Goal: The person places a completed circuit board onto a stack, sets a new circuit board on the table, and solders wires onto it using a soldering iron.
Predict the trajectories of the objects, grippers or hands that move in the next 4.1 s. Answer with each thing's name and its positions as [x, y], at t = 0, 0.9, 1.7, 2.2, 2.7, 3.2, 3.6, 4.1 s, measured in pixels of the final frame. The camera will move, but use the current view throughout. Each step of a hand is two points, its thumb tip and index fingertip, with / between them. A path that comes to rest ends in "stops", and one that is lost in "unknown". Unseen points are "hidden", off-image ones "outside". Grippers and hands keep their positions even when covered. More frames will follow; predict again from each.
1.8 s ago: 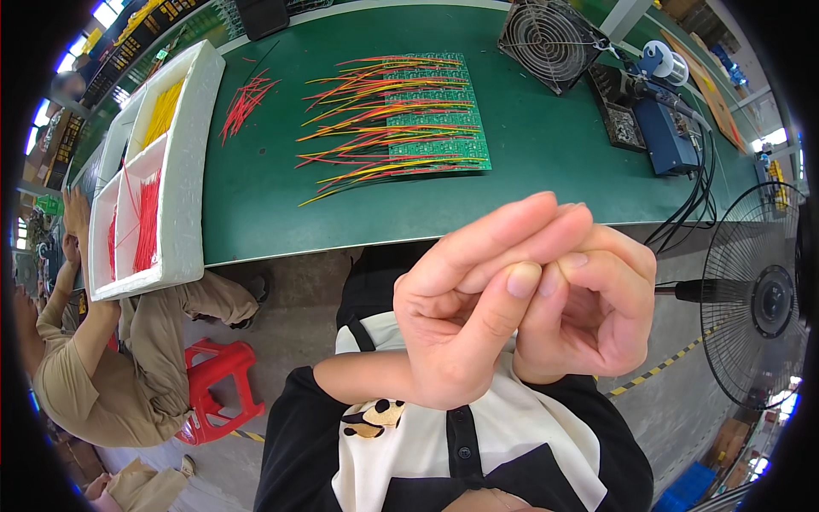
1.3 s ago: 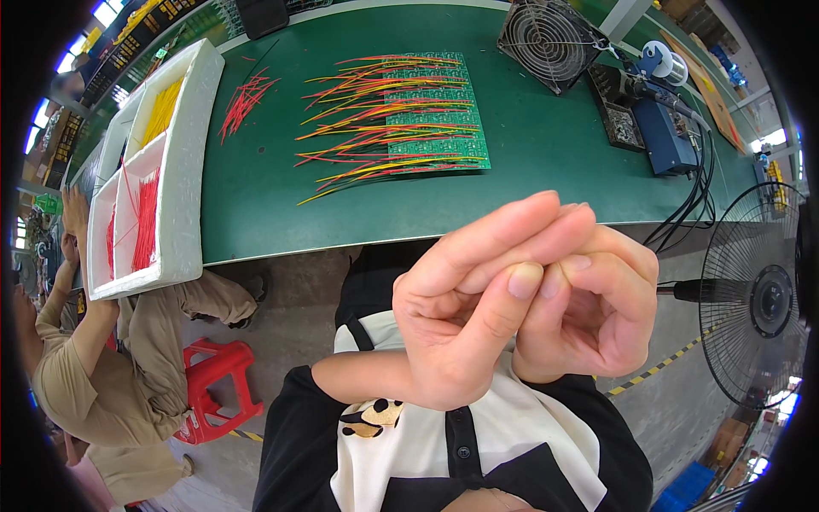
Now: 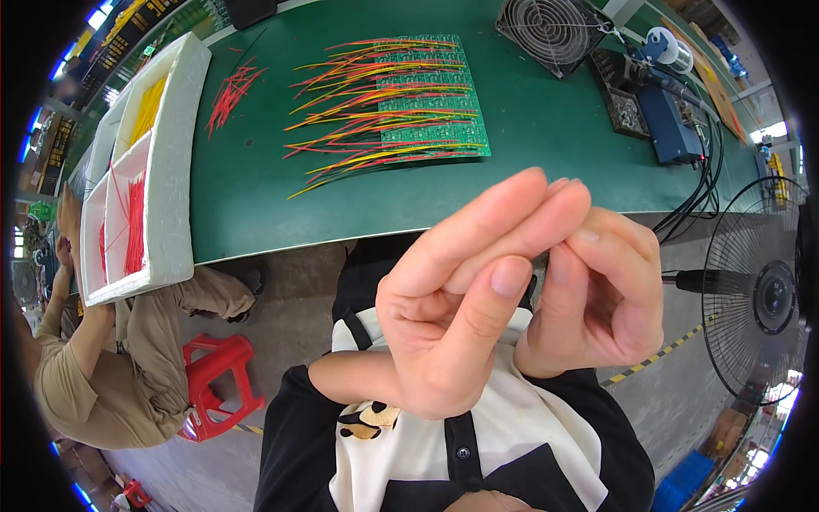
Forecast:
left hand: [485, 287]/[494, 161] [454, 290]/[484, 138] [460, 289]/[478, 140] [468, 289]/[490, 151] [463, 296]/[476, 154] [461, 292]/[472, 155] [460, 295]/[464, 153] [458, 296]/[464, 166]
right hand: [562, 242]/[575, 229] [525, 241]/[564, 242] [517, 237]/[548, 230] [519, 245]/[548, 237] [519, 244]/[543, 240] [515, 247]/[552, 243] [512, 255]/[553, 259] [501, 249]/[531, 260]

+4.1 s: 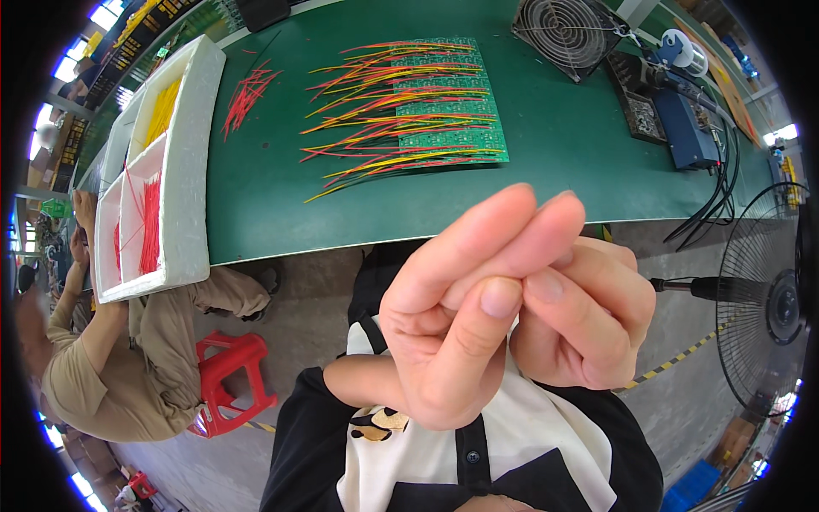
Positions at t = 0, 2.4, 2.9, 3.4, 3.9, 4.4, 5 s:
single red wire: hidden hidden hidden [129, 185] [158, 183] [129, 188] [134, 193]
left hand: [477, 307]/[487, 180] [493, 292]/[497, 172] [314, 270]/[281, 230] [137, 213]/[133, 202] [155, 203]/[152, 200] [122, 203]/[124, 202] [133, 200]/[135, 203]

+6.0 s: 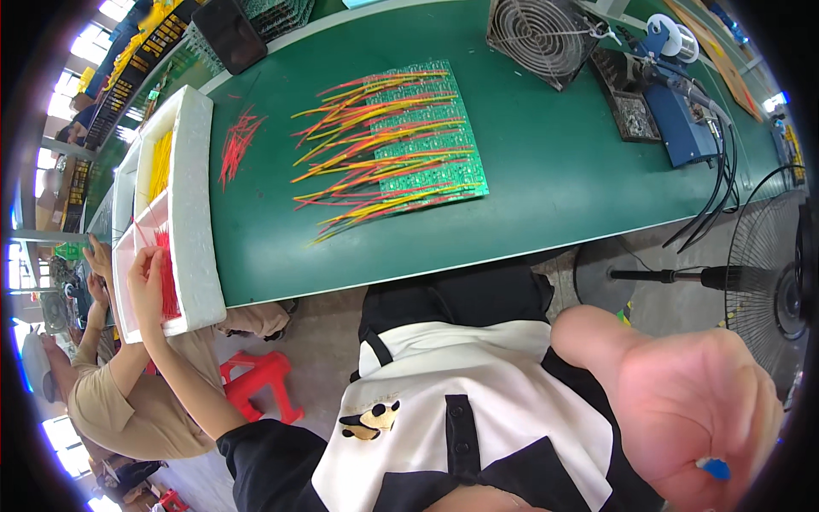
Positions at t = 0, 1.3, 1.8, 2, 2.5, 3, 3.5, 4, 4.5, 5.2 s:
soldering iron: [685, 87] hidden hidden hidden [680, 158] [696, 176] [692, 171] [679, 188] [680, 199] [615, 201]
single red wire: [143, 238] [152, 227] hidden hidden hidden hidden hidden [431, 168] [443, 167] [449, 186]
left hand: [158, 254]/[161, 255] [157, 242]/[155, 241] [149, 233]/[148, 235] [149, 234]/[148, 237] [157, 228]/[155, 225] [395, 135]/[393, 130] [395, 159]/[395, 153] [409, 181]/[411, 172] [419, 177]/[420, 171] [433, 189]/[430, 176]

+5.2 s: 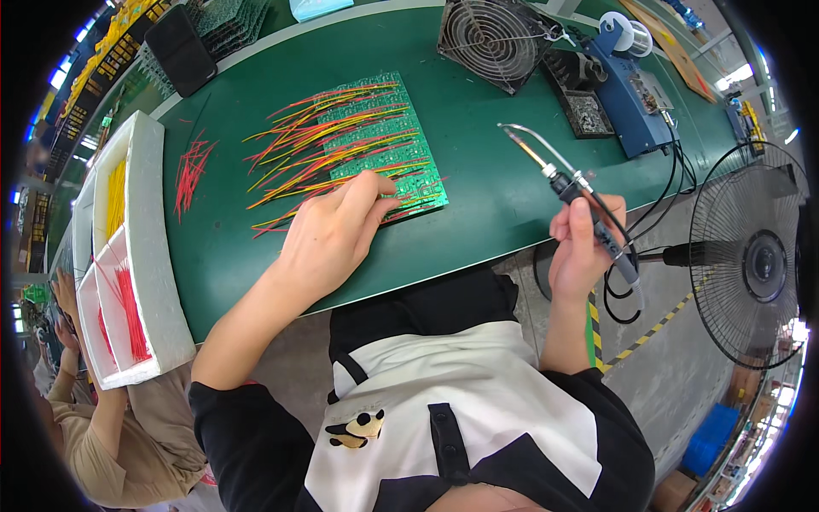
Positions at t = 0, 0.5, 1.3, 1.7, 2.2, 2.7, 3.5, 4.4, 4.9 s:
green circuit board with red and yellow wires: [381, 145] [381, 145] [381, 145] [381, 145] [381, 145] [381, 145] [381, 145] [381, 145] [359, 144]
soldering iron: [573, 198] [539, 228] [535, 234] [530, 238] [527, 239] [530, 235] [681, 205] [634, 177] [621, 200]
left hand: [389, 203]/[385, 191] [382, 202]/[385, 194] [384, 204]/[387, 198] [383, 209]/[388, 203] [382, 210]/[390, 204] [380, 210]/[387, 204] [374, 201]/[377, 185] [241, 353]/[232, 355] [355, 232]/[358, 213]
right hand: [576, 200]/[585, 201] [540, 229]/[552, 230] [539, 234]/[553, 235] [534, 242]/[547, 244] [527, 243]/[542, 245] [538, 242]/[547, 239] [679, 195]/[680, 204] [634, 178]/[630, 184] [619, 186]/[618, 190]

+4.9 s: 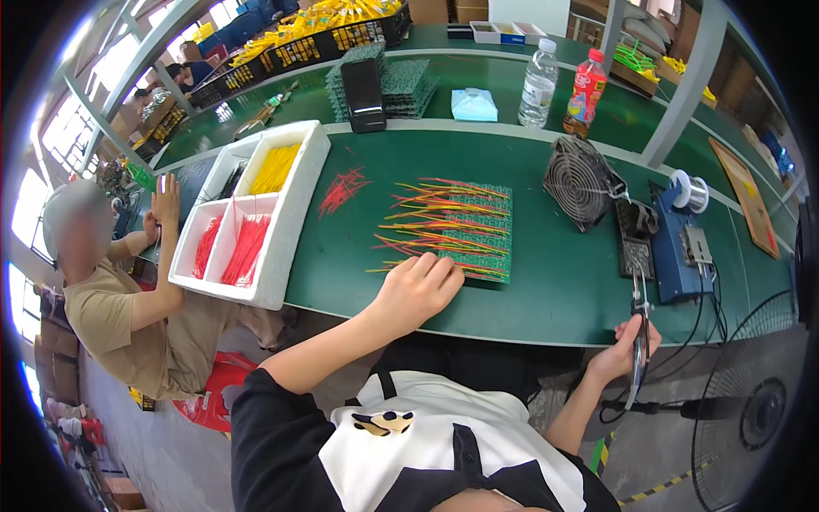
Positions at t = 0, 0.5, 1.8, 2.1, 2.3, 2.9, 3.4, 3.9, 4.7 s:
green circuit board with red and yellow wires: [468, 230] [466, 135] [484, 78] stops
bare green circuit board: hidden hidden [408, 92] [412, 90] [406, 68] [453, 200] [486, 226] [481, 246] [481, 251]
left hand: [444, 284]/[452, 272] [443, 85]/[448, 81] [414, 82]/[409, 79] [416, 75]/[414, 71] [419, 43]/[415, 40] [482, 220]/[473, 203] [517, 267]/[509, 245] [467, 297]/[462, 259] [459, 291]/[476, 271]
right hand: [640, 318]/[639, 322] [636, 323]/[638, 328] [643, 325]/[641, 333] [644, 330]/[641, 336] [642, 334]/[637, 339] [635, 312]/[634, 311] [637, 300]/[633, 302] unknown

